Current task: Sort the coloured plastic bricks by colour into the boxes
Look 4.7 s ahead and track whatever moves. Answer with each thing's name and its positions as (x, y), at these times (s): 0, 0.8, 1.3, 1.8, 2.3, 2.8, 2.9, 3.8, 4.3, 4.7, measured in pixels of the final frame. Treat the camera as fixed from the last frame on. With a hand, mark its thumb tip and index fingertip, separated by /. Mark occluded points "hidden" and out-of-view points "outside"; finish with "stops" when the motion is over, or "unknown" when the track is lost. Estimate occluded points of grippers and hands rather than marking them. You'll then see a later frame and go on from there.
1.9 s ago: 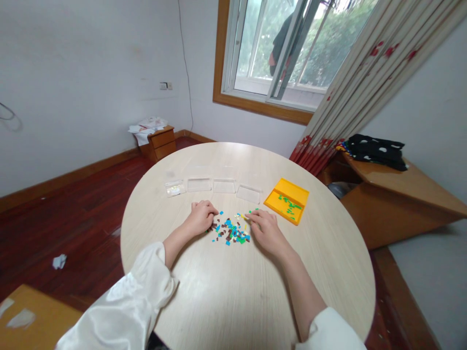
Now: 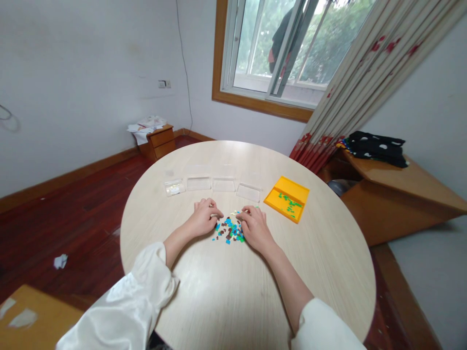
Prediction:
left hand: (214, 216)/(223, 219) (219, 214)/(228, 212) (213, 204)/(217, 209) (225, 213)/(228, 214) (226, 215)/(229, 214) (208, 202)/(209, 207) (206, 202)/(207, 208) (218, 207)/(223, 205) stops
right hand: (244, 220)/(236, 220) (244, 219)/(236, 211) (242, 221)/(231, 213) (244, 219)/(235, 211) (254, 217)/(244, 208) (262, 218)/(251, 210) (261, 219)/(249, 210) (264, 217)/(254, 210) stops

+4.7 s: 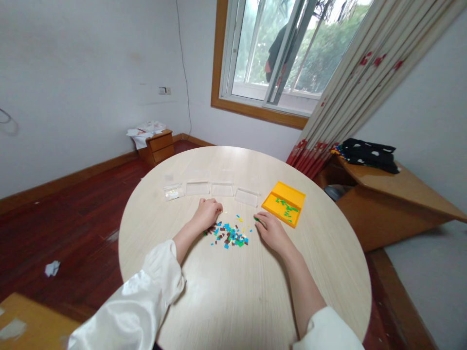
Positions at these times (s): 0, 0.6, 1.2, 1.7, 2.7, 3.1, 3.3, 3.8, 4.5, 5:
small bunch of cream bricks: hidden hidden hidden hidden hidden (219, 204) (221, 207) (227, 212) (211, 204) (173, 187)
left hand: (219, 210)/(222, 214) (217, 209)/(220, 214) (183, 189)/(185, 189) (174, 187)/(175, 184) (211, 198)/(214, 201) (214, 202)/(216, 205) (218, 208)/(222, 209) (226, 215)/(228, 215) (210, 202)/(212, 205) (172, 187)/(175, 185)

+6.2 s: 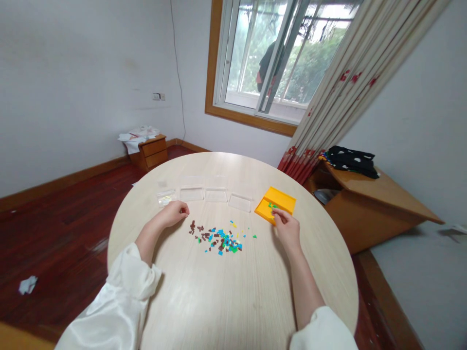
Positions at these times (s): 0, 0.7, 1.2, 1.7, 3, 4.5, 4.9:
small green brick: (255, 236) (249, 231) (248, 229) (248, 228) (269, 212) hidden hidden
left hand: (186, 215)/(187, 217) (184, 216)/(184, 218) (165, 194)/(167, 193) (169, 194)/(169, 192) (206, 213)/(208, 216) (218, 225)/(221, 229) (218, 224)/(222, 224)
right hand: (275, 214)/(270, 212) (250, 232)/(246, 229) (251, 229)/(246, 232) (251, 229)/(246, 232) (271, 215)/(265, 214) (245, 237)/(234, 232) (235, 232)/(226, 226)

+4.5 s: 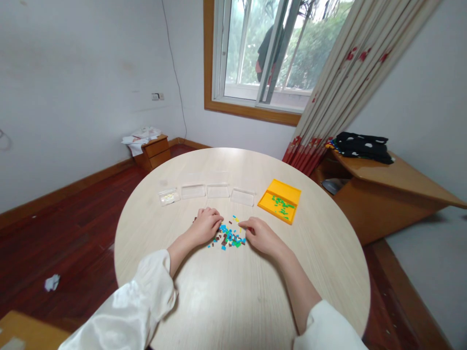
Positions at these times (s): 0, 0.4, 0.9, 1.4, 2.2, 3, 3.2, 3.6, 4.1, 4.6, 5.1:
left hand: (221, 221)/(224, 224) (220, 220)/(225, 220) (218, 222)/(229, 219) (204, 215)/(212, 216) (201, 210)/(206, 212) (200, 209)/(205, 212) (199, 209)/(205, 212) (198, 208)/(203, 210) (202, 211)/(205, 209) (204, 212)/(206, 212) (203, 211)/(207, 213)
right hand: (249, 231)/(237, 226) (238, 226)/(229, 221) (246, 219)/(235, 212) (245, 222)/(234, 220) (238, 232)/(225, 232) (242, 226)/(230, 226) (242, 227)/(229, 228) (252, 222)/(241, 223) (242, 224)/(239, 224) (244, 221)/(241, 223) (284, 204)/(282, 201)

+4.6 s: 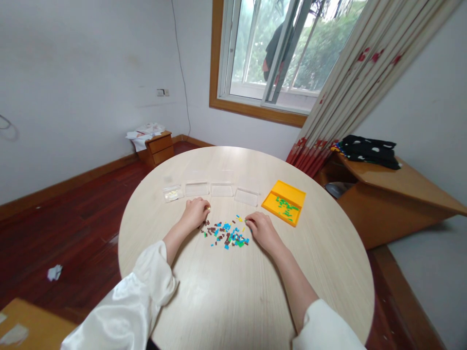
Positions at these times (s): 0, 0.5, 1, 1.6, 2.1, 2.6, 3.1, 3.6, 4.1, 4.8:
small bunch of pale yellow bricks: (209, 209) (210, 209) (208, 210) (201, 210) (199, 209) (200, 210) (198, 208) (177, 192) (173, 188) hidden
left hand: (208, 210)/(210, 210) (207, 209)/(210, 211) (204, 210)/(210, 213) (201, 211)/(202, 213) (197, 209)/(200, 211) (197, 211)/(201, 211) (198, 208)/(200, 211) (179, 191)/(180, 192) (172, 187)/(173, 187) (207, 235)/(207, 234)
right hand: (248, 221)/(245, 223) (290, 205)/(287, 203) (285, 208)/(282, 202) (282, 208)/(279, 202) (279, 208)/(276, 203) (278, 208)/(275, 203) (277, 208)/(275, 203) (277, 208)/(274, 203) (272, 209)/(268, 205) (244, 227)/(234, 231)

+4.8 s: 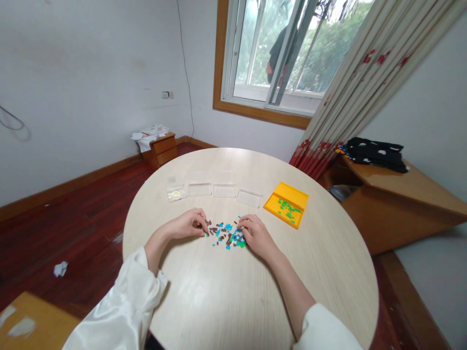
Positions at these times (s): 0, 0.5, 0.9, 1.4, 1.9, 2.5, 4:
small green brick: (207, 234) (210, 232) hidden hidden hidden hidden (227, 223)
left hand: (208, 235)/(209, 234) (210, 232)/(209, 235) (211, 225)/(214, 226) (213, 230)/(215, 233) (217, 235)/(220, 239) (217, 234)/(219, 239) (229, 226)/(226, 223)
right hand: (245, 228)/(236, 232) (227, 236)/(217, 236) (226, 240)/(215, 236) (229, 239)/(222, 244) (229, 239)/(223, 242) (225, 244)/(222, 246) (226, 223)/(227, 224)

